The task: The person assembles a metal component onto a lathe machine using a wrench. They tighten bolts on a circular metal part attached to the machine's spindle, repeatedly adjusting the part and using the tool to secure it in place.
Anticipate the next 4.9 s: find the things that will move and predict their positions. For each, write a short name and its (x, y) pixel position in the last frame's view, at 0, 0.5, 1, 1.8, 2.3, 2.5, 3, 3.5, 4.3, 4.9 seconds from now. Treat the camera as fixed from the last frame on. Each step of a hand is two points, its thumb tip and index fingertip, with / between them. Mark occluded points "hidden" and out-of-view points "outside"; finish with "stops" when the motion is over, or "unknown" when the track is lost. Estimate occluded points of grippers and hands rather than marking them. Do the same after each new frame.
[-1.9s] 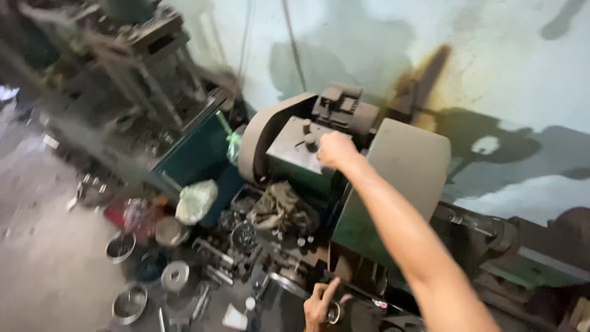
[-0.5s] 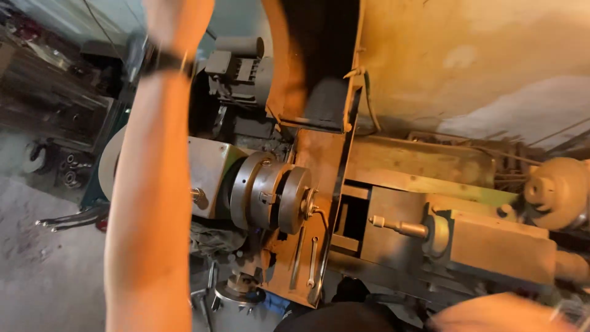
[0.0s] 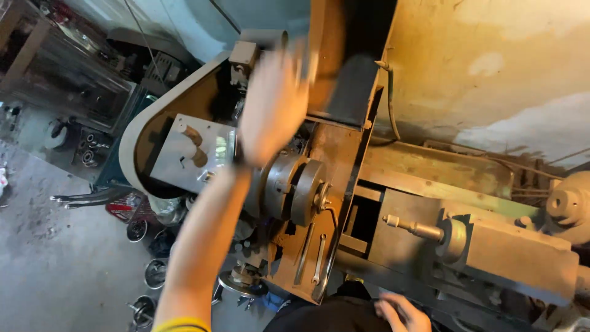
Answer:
steel connecting rod: (308, 63) (274, 166) (257, 205) (326, 262) (330, 267) (325, 266) (319, 278) (321, 281) (318, 285) (322, 298)
round lathe chuck with faceplate: (291, 187) (296, 178) (289, 174) stops
left hand: (303, 89)/(292, 67) (274, 170)/(267, 143) (262, 205)/(257, 187) (325, 268)/(329, 279) (325, 269)/(331, 277) (321, 267)/(322, 267) (314, 266)/(323, 275) (320, 283)/(316, 289) (309, 298)/(319, 287) (315, 294)/(326, 305)
right hand: (384, 302)/(382, 296) (317, 237)/(333, 210) (318, 169)/(353, 141) (340, 259)/(334, 234) (344, 259)/(335, 239) (342, 265)/(336, 240) (338, 270)/(330, 249) (327, 229)/(324, 222) (334, 286)/(325, 256) (335, 285)/(323, 264)

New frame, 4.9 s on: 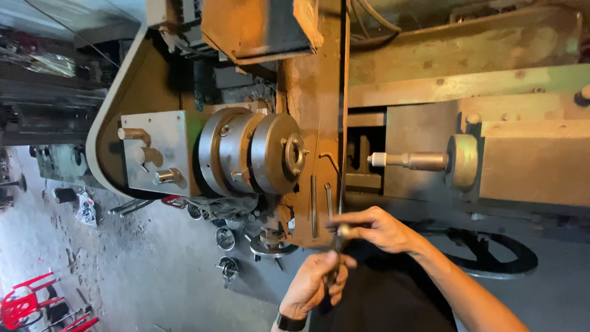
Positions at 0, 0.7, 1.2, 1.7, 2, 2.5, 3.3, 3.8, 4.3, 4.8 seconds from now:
steel connecting rod: (336, 252) (329, 237) (333, 233) (327, 259) (325, 261) (285, 219) (278, 235) (259, 191) (264, 168) (265, 151)
left hand: (328, 250)/(344, 255) (326, 249)/(339, 250) (331, 248)/(330, 240) (316, 267)/(311, 255) (317, 273)/(310, 260) (276, 227)/(282, 211) (262, 247)/(269, 227) (257, 196)/(258, 183) (265, 163)/(262, 158) (266, 155)/(264, 143)
right hand: (348, 235)/(331, 217) (350, 196)/(340, 184) (348, 235)/(332, 209) (349, 263)/(325, 229) (348, 266)/(321, 233) (315, 228)/(305, 196) (314, 239)/(304, 205) (330, 200)/(310, 214) (328, 178)/(325, 173) (290, 173)/(296, 124)

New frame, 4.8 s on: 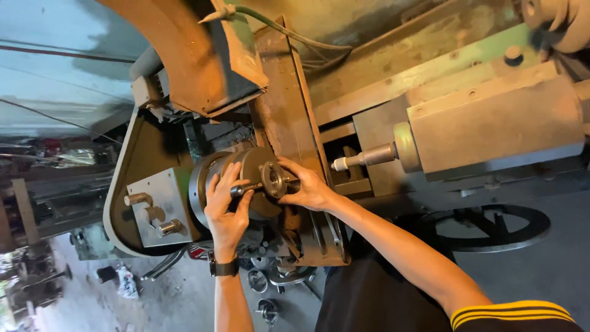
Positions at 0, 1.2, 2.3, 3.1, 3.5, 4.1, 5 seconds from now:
metal clamping ring: (274, 180) (290, 170) (272, 186) hidden hidden hidden (266, 184)
left hand: (251, 190)/(246, 180) (253, 190)/(248, 181) (249, 182)/(226, 158) (293, 163)/(289, 157) (289, 168)/(284, 162) (292, 184)/(284, 171) (287, 202)/(280, 189)
right hand: (282, 203)/(279, 160) (281, 206)/(278, 159) (280, 209)/(278, 165) (291, 196)/(290, 167) (291, 197)/(289, 169) (292, 192)/(290, 167) (287, 197)/(285, 164)

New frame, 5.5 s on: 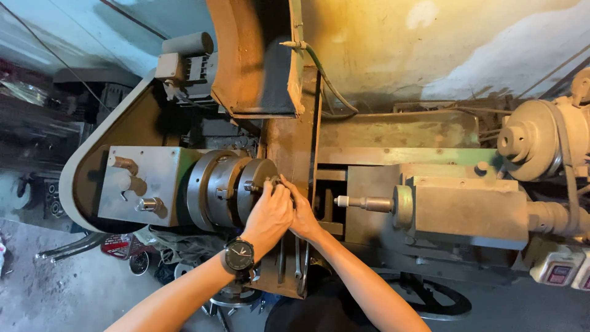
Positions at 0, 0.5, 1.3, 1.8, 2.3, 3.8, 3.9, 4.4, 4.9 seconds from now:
round lathe chuck with faceplate: (230, 191) (230, 191) (230, 191) (233, 194) (250, 187) (231, 204) (234, 205) (239, 198) (232, 202)
combination wrench: (298, 258) (298, 258) (298, 258) (303, 264) (311, 242) (296, 220) (294, 220) (279, 216) (295, 214)
left hand: (284, 210)/(281, 195) (281, 206)/(282, 187) (290, 208)/(292, 188) (218, 167)/(203, 148) (227, 156)/(213, 146) (218, 219)/(191, 206) (219, 209)/(195, 194) (217, 177)/(204, 164) (221, 221)/(197, 207)
right hand: (274, 210)/(283, 176) (286, 201)/(286, 184) (287, 207)/(287, 203) (296, 227)/(302, 215) (317, 227)/(318, 228) (308, 214)/(306, 201) (307, 214)/(305, 199) (291, 221)/(294, 202) (307, 215)/(307, 201)

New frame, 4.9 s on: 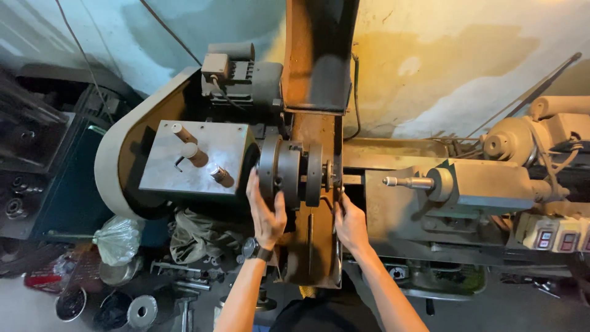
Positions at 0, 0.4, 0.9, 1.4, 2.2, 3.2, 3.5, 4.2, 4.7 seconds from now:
round lathe chuck with faceplate: (290, 172) (294, 171) (296, 167) (280, 170) (261, 174) (266, 174) (274, 174) (272, 172) (279, 169)
combination wrench: (340, 191) (335, 191) (336, 227) (342, 227) stops
straight steel bar: (310, 243) (310, 243) (310, 243) (324, 240) (350, 240) (344, 118) (338, 121) (360, 220) (358, 234)
left hand: (277, 190)/(258, 172) (279, 156)/(262, 142) (279, 156)/(262, 142) (274, 135)/(259, 132) (263, 237)/(252, 227) (264, 130)/(252, 134) (268, 130)/(253, 133) (258, 190)/(241, 181) (262, 144)/(254, 132)
right hand: (336, 203)/(337, 191) (333, 201)/(331, 188) (331, 221)/(343, 209) (320, 252)/(319, 243) (331, 245)/(328, 235) (327, 122)/(325, 131) (329, 120)/(327, 129) (337, 229)/(333, 232) (339, 242)/(334, 243)

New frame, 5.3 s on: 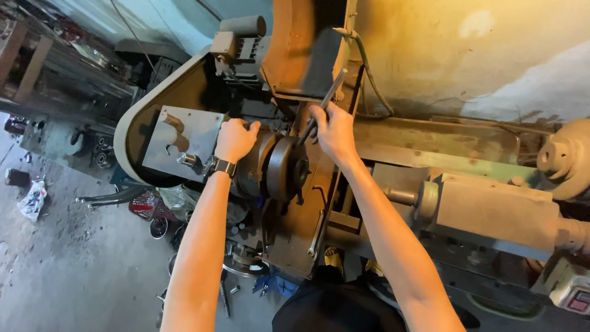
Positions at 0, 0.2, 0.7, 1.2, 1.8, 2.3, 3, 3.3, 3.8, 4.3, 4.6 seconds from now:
round lathe chuck with faceplate: (267, 165) (270, 166) (263, 161) (267, 165) (268, 161) (263, 157) (271, 164) (276, 162) (283, 161) (290, 160) (288, 160)
combination wrench: (316, 233) (316, 233) (316, 233) (316, 233) (316, 233) (316, 233) (316, 233) (316, 233) (322, 238) (328, 239) (335, 191)
straight steel bar: (323, 107) (323, 110) (325, 228) (337, 213) (303, 104) (334, 96) (374, 120) (303, 233) (290, 252) stops
left hand: (259, 122)/(247, 126) (262, 123)/(245, 124) (238, 177)/(224, 168) (240, 140)/(233, 127) (249, 130)/(236, 122) (238, 153)/(227, 147) (249, 132)/(243, 121) (263, 122)/(254, 119) (268, 124)/(254, 123) (270, 126)/(259, 127) (268, 128)/(257, 127)
right hand: (313, 111)/(311, 119) (315, 114)/(314, 123) (318, 227)/(314, 229) (326, 212)/(323, 211) (290, 118)/(303, 122) (316, 98)/(321, 103) (353, 120)/(350, 126) (323, 230)/(314, 220) (328, 220)/(331, 208) (326, 228)/(329, 220) (338, 187)/(343, 176)

